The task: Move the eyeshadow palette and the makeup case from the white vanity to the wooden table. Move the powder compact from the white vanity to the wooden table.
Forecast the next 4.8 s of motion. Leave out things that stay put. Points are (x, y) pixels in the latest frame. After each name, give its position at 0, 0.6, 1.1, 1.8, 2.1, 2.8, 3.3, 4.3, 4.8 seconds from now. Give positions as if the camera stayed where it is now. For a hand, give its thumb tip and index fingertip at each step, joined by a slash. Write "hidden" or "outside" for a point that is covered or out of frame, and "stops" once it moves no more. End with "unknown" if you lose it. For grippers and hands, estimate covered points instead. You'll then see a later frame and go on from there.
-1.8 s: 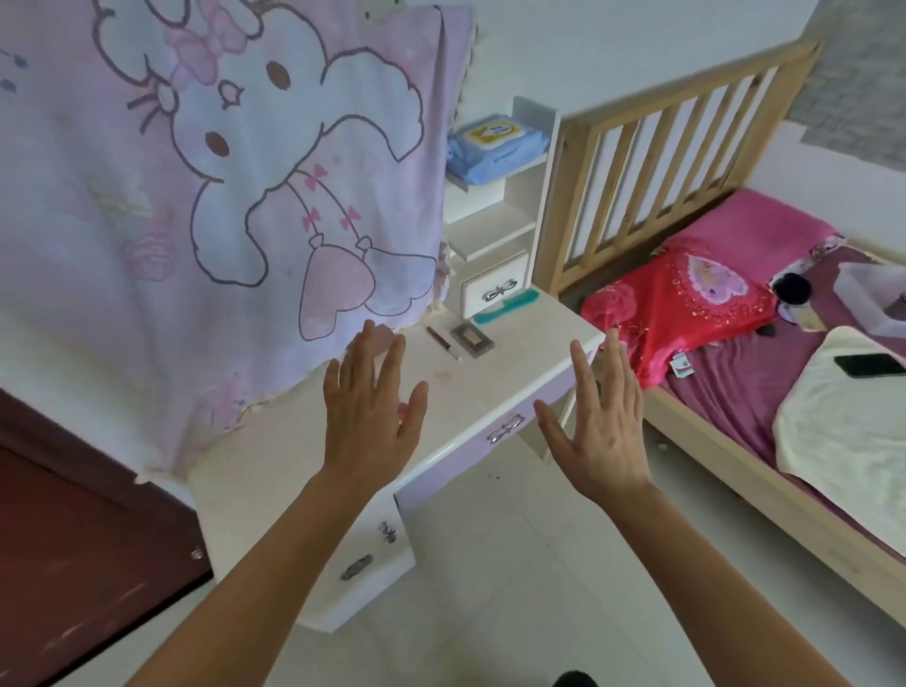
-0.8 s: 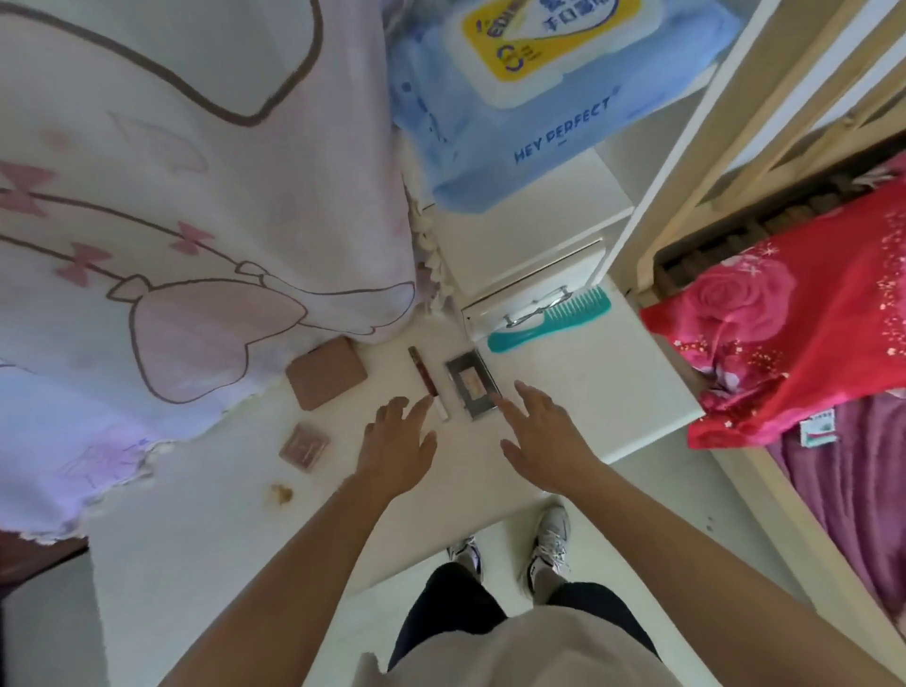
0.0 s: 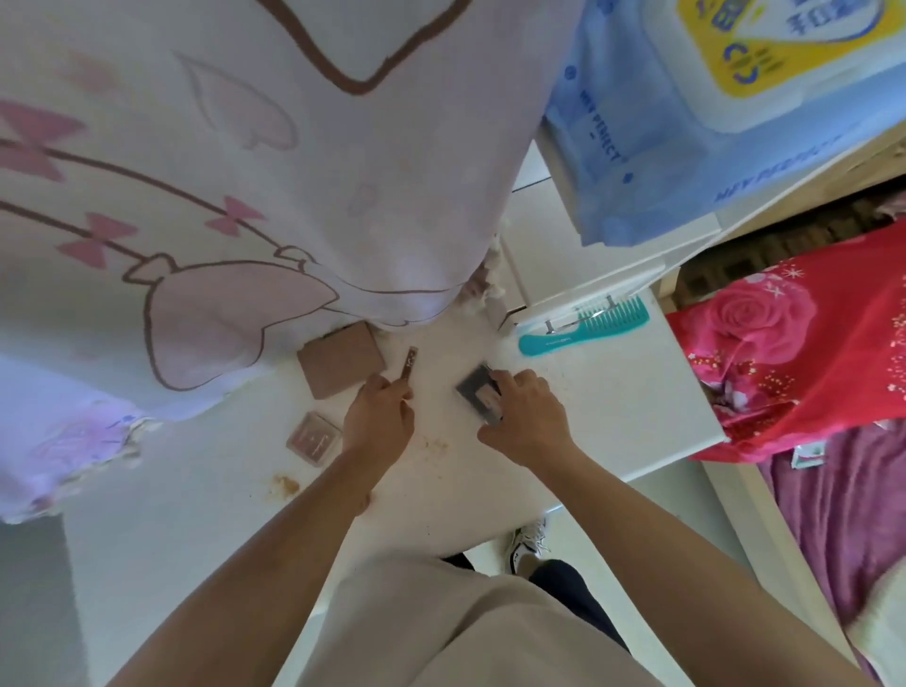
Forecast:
slim red makeup pencil: (405, 377) (256, 545) hidden hidden hidden hidden outside outside outside
dark rectangular eyeshadow palette: (486, 394) (432, 442) outside hidden hidden hidden outside outside outside
left hand: (402, 404)/(407, 396) (286, 584)/(288, 562) unknown
right hand: (480, 426)/(496, 376) (441, 507)/(417, 412) outside unknown

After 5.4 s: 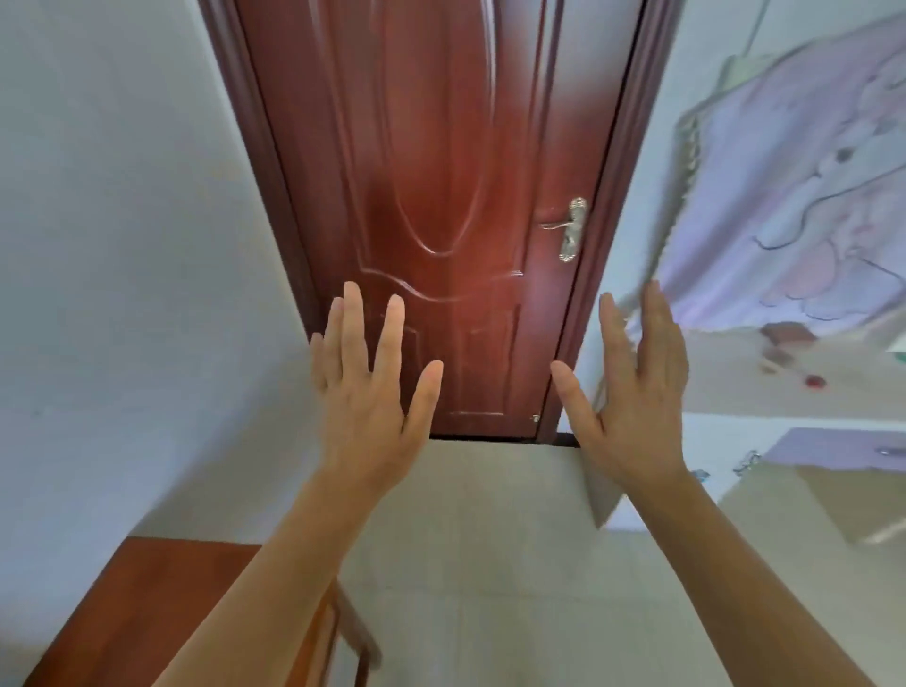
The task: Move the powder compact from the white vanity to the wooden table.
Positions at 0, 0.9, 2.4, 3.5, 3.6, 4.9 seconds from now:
small clear pink square compact: (777, 356) (777, 356) (777, 356) (801, 357) (804, 345) (890, 516)
pinkish-brown flat makeup case: (787, 334) (787, 334) (787, 334) (861, 359) (869, 348) (770, 398)
left hand: (427, 360)/(391, 304) outside (829, 360)/(803, 348) (821, 358)/(804, 347) (826, 347)/(810, 335) outside
right hand: (564, 359)/(612, 298) outside (858, 345)/(836, 328) (878, 357)/(878, 347) (885, 347)/(883, 333) (825, 421)/(767, 369)

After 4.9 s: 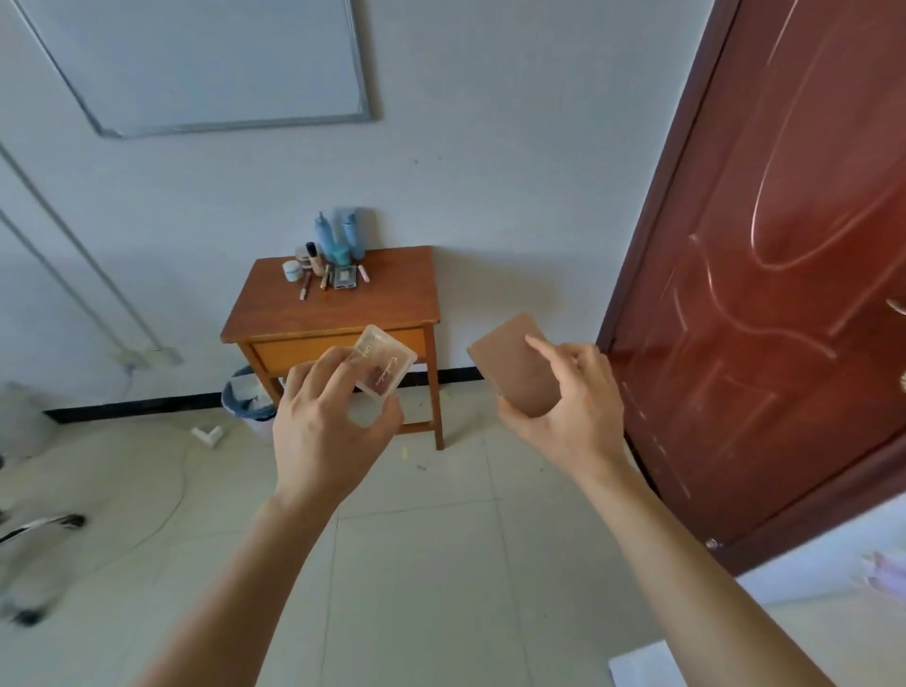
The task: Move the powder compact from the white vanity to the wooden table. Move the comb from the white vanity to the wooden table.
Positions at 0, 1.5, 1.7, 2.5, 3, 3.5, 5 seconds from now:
small clear pink square compact: (379, 361) (294, 229) (300, 253) (286, 282) stops
pinkish-brown flat makeup case: (518, 365) (358, 222) (363, 246) (375, 267) stops
left hand: (390, 399)/(371, 370) (299, 238)/(289, 225) (305, 259)/(297, 250) (293, 280)/(283, 284) (285, 223)/(276, 217) (342, 178)/(342, 162) outside
right hand: (503, 400)/(532, 337) (343, 226)/(359, 217) (349, 247)/(366, 240) (364, 264)/(379, 261) (364, 214)/(379, 202) (394, 191)/(417, 171) outside

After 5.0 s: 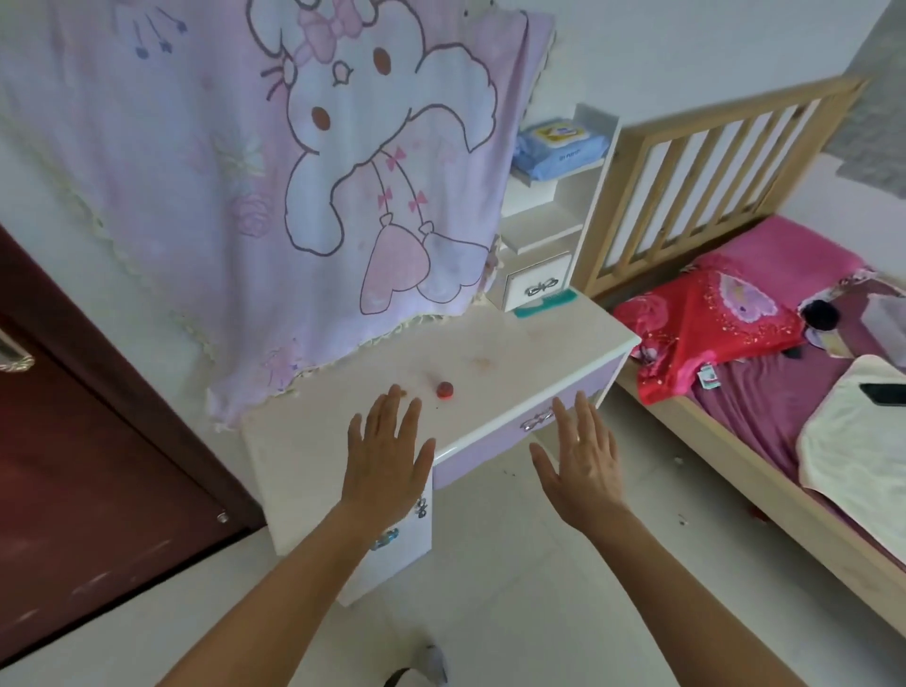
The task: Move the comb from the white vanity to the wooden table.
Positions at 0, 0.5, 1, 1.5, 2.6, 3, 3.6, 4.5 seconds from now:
small round red makeup pot: (444, 390) (444, 390) hidden hidden (395, 352) (303, 466) outside hidden
teal comb: (545, 303) (545, 303) (545, 303) (545, 303) (448, 276) (355, 348) outside hidden
left hand: (426, 438)/(411, 411) (455, 386)/(443, 357) (479, 376)/(456, 355) (477, 369)/(460, 351) (416, 337)/(413, 326) (338, 431)/(327, 424) outside unknown
right hand: (537, 440)/(560, 399) (537, 379)/(551, 350) (523, 365)/(517, 361) (533, 315)/(528, 296) (459, 272)/(458, 268) (379, 331)/(376, 331) outside unknown

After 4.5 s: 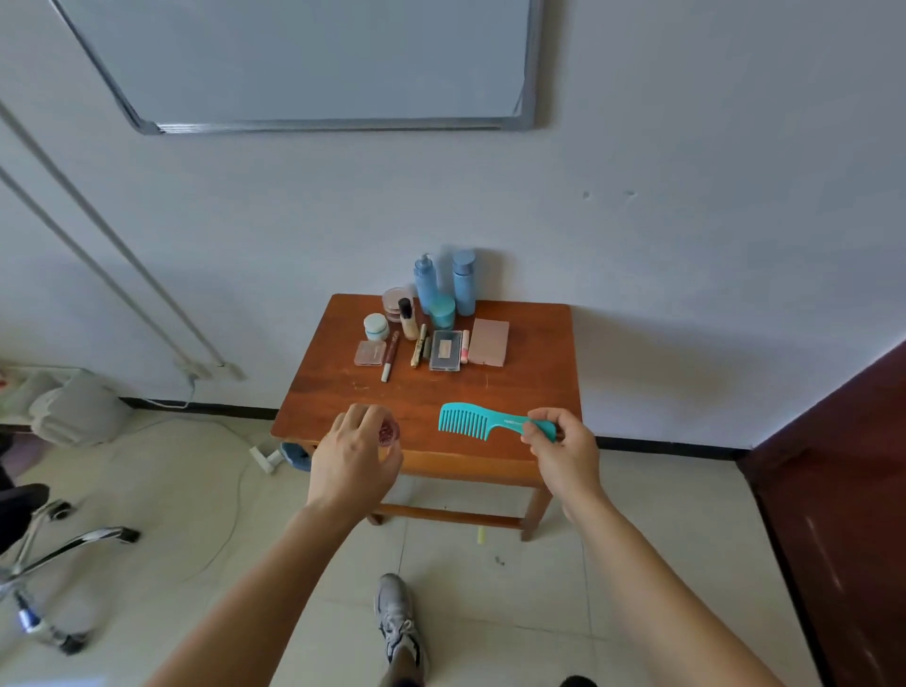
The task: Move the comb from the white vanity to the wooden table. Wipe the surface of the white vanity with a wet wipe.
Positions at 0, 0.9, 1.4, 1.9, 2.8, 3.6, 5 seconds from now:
small round red makeup pot: (386, 431) (404, 347) (411, 343) hidden hidden hidden hidden
teal comb: (494, 421) (511, 321) (515, 326) (486, 288) hidden hidden hidden
left hand: (400, 440)/(394, 425) (406, 349)/(405, 347) (413, 358)/(414, 343) (453, 266)/(457, 252) unknown
right hand: (526, 422)/(529, 416) (517, 349)/(529, 348) (514, 359)/(524, 353) (538, 317)/(564, 312) unknown

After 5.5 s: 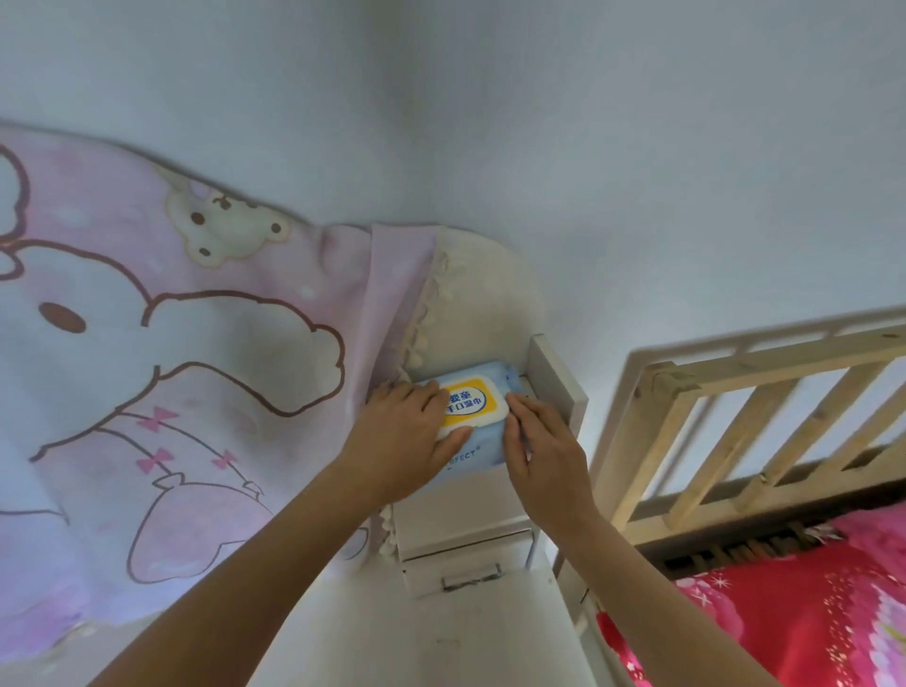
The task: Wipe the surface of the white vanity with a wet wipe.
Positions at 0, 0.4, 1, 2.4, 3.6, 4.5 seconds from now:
blue wet wipes pack: (467, 416) (446, 432) (448, 430) (449, 428) (455, 429) (463, 420)
left hand: (464, 429)/(436, 405) (439, 356)/(424, 391) (417, 395)/(410, 403) (384, 411)/(386, 423) (388, 406)/(390, 419) (387, 401)/(390, 404)
right hand: (512, 418)/(509, 397) (515, 423)/(510, 401) (514, 421)/(509, 400) (494, 407)/(488, 390) (454, 395)/(458, 401) (466, 351)/(459, 356)

